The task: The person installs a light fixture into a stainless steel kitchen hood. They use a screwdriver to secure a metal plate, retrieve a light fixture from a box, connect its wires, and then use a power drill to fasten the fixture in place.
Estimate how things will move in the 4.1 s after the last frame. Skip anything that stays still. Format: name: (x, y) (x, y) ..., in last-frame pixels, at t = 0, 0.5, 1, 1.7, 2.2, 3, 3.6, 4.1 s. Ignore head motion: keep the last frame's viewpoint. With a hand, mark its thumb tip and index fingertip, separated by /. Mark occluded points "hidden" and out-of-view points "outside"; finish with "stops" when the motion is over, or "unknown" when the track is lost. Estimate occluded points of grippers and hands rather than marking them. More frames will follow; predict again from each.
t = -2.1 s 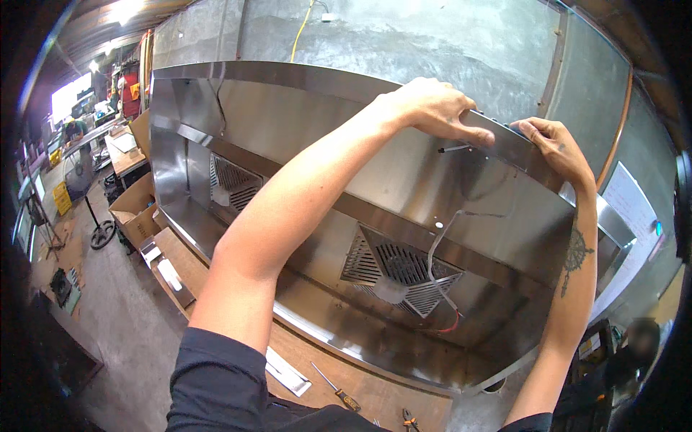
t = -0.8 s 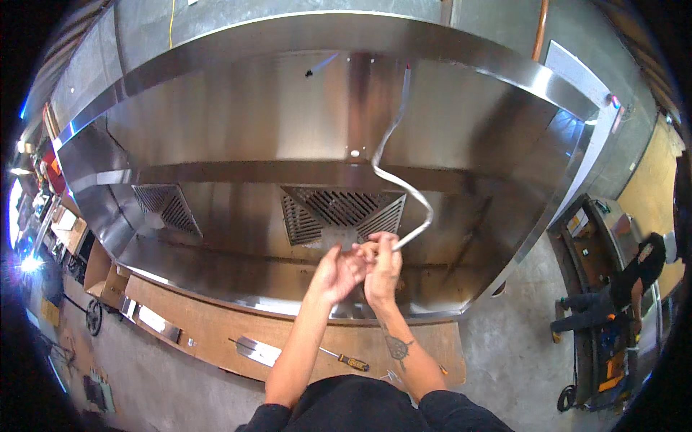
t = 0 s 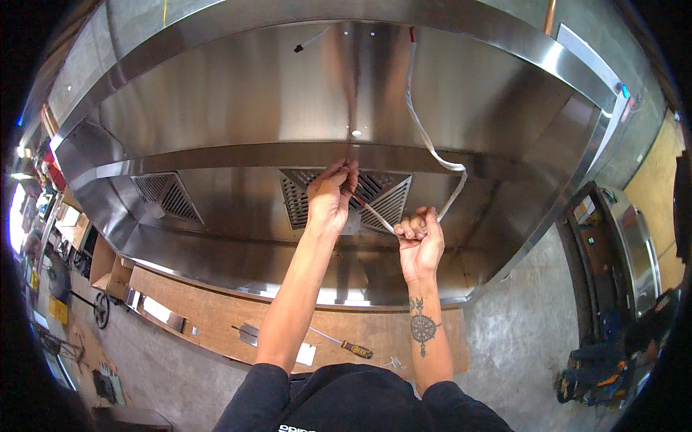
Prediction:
white-sleeved cable with red and black wires: (448, 164) (451, 162) (430, 172) (428, 171) (430, 170) (352, 133) (348, 94) (355, 96)
left hand: (343, 168)/(344, 159) (350, 157)/(352, 150) (352, 143)/(351, 146) (353, 147)/(346, 139) (358, 150)/(351, 144) (345, 159)/(339, 153) (361, 150)/(358, 144) (335, 199)/(335, 180)
right hand: (437, 208)/(422, 212) (442, 202)/(427, 204) (424, 189)/(402, 198) (418, 184)/(396, 194) (419, 185)/(400, 193) (372, 153)/(363, 155) (368, 158)/(373, 152) (349, 135)/(355, 125)

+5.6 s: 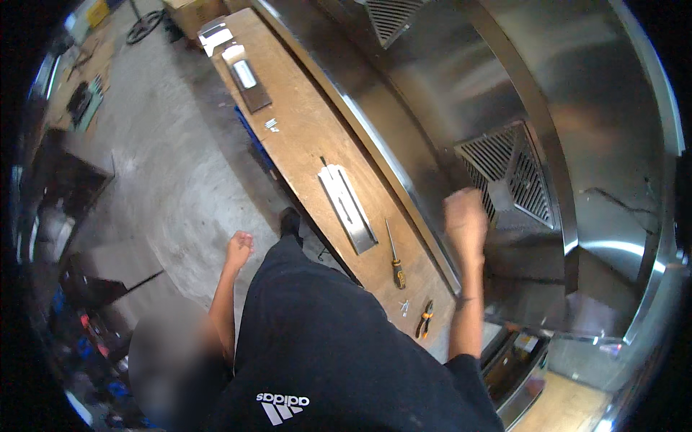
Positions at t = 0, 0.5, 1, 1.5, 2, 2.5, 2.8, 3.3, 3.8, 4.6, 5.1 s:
yellow and black screwdriver: (395, 262) (422, 268) (257, 361) (166, 391) (163, 401) (122, 389) (85, 340) (81, 306) stops
red and black cordless drill: hidden (119, 336) (119, 336) (119, 336) (117, 333) (109, 333) (94, 293) (168, 277) (197, 320) (257, 352) (312, 347)
left hand: (250, 240)/(250, 243) (269, 341)/(269, 339) (259, 393)/(253, 381) (173, 404)/(172, 401) (162, 403)/(163, 399) (121, 386)/(123, 385) (90, 344)/(89, 344) (86, 311)/(83, 310) (74, 317)/(77, 317) (159, 324)/(161, 329) (246, 236)/(243, 239)
right hand: (457, 209)/(464, 203) (411, 288)/(418, 280) (255, 375)/(258, 368) (149, 376)/(145, 373) (107, 334)/(105, 340) (94, 330)/(93, 336) (88, 303)/(78, 296) (156, 300)/(155, 286) (180, 340)/(181, 336) (252, 371)/(254, 365) (302, 361)/(303, 358)

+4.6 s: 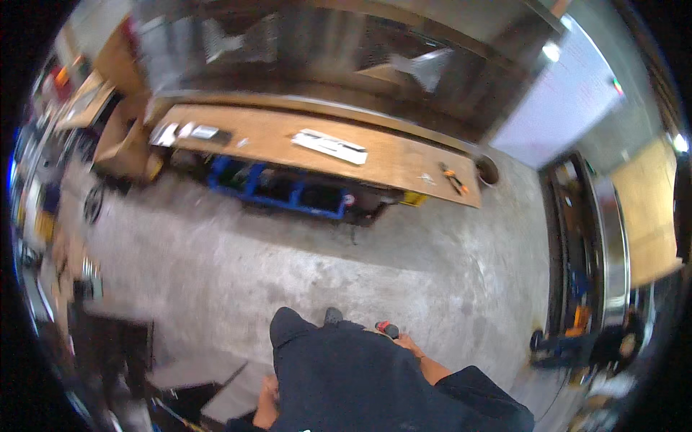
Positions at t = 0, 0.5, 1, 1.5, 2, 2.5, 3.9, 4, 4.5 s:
red and black cordless drill: (387, 329) (423, 274) (467, 192) (497, 169) (498, 154) (490, 141) (435, 114) (436, 116) (484, 106)
small metal screw fastener: hidden hidden hidden hidden hidden (422, 66) (392, 47) (395, 50) (458, 37)
left hand: (277, 371)/(283, 375) (299, 207)/(299, 213) (402, 72)/(401, 74) (406, 75)/(411, 70) (409, 80)/(408, 78) (424, 68)/(420, 68) (392, 49)/(386, 47) (395, 52)/(389, 50) (459, 38)/(450, 35)
right hand: (395, 341)/(393, 336) (425, 279)/(423, 279) (461, 181)/(461, 175) (497, 151)/(495, 151) (500, 137)/(497, 137) (494, 126)/(489, 125) (434, 93)/(428, 92) (437, 96)/(432, 96) (496, 86)/(489, 86)

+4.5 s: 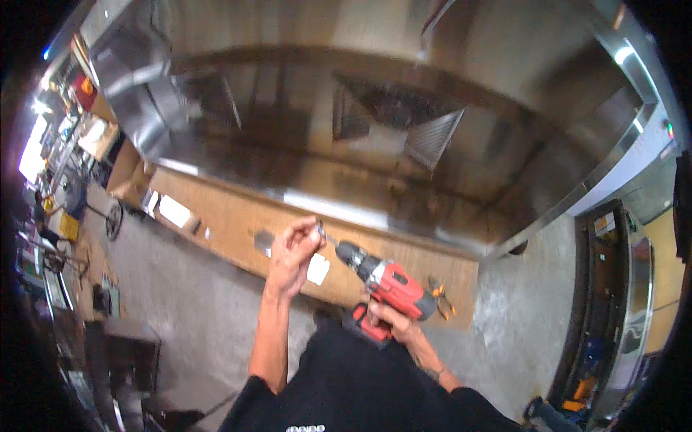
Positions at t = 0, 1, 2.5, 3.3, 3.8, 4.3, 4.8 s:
red and black cordless drill: (391, 289) (523, 161) (507, 135) (507, 120) (509, 120) (508, 120) (501, 117)
small metal screw fastener: (321, 230) (535, 65) hidden hidden hidden hidden hidden
left hand: (313, 243)/(312, 226) (538, 74)/(527, 56) (558, 103)/(563, 62) (556, 97)/(571, 57) (553, 84)/(561, 54) (554, 97)/(569, 63) (551, 97)/(568, 65)
right hand: (370, 311)/(366, 303) (517, 179)/(498, 154) (506, 158)/(503, 155) (505, 148)/(509, 144) (503, 149)/(517, 139) (505, 151)/(512, 137) (494, 147)/(507, 140)

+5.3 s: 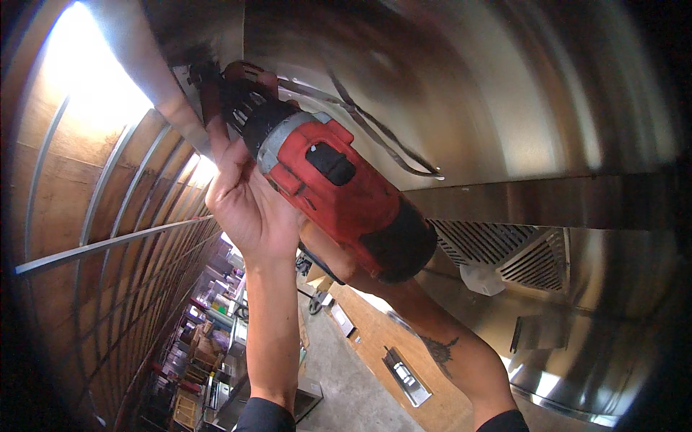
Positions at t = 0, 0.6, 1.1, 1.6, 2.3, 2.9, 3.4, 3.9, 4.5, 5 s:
red and black cordless drill: (330, 189) (333, 186) (329, 208) (328, 210) (329, 206) (327, 204) (328, 200) (328, 195) (331, 189) (330, 188)
left hand: (230, 145)/(217, 89) (185, 143)/(153, 133) (222, 109)/(179, 81) (217, 108)/(176, 83) (209, 99)/(184, 85) (209, 109)/(174, 83) (212, 105)/(178, 80) (203, 88)/(177, 79) stops
right hand: (312, 244)/(296, 218) (315, 243)/(290, 218) (313, 234)/(302, 220) (303, 236)/(294, 221) (297, 234)/(290, 219) (293, 240)/(288, 222) (289, 237)/(285, 216) (278, 232)/(279, 221) (286, 221)/(294, 232) (290, 222)/(286, 221)

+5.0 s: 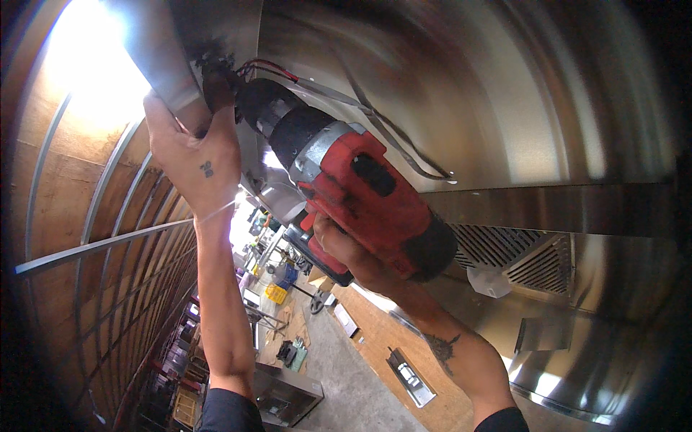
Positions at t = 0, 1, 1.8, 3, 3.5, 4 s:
red and black cordless drill: (355, 192) (354, 187) (355, 185) (426, 303) (509, 410) outside
left hand: (224, 81)/(191, 77) (221, 81)/(192, 77) (226, 104)/(208, 81) unknown
right hand: (314, 227)/(309, 225) (311, 226)/(305, 203) (312, 224)/(307, 208) (378, 324)/(393, 284) (470, 415)/(498, 391) outside/(506, 423)

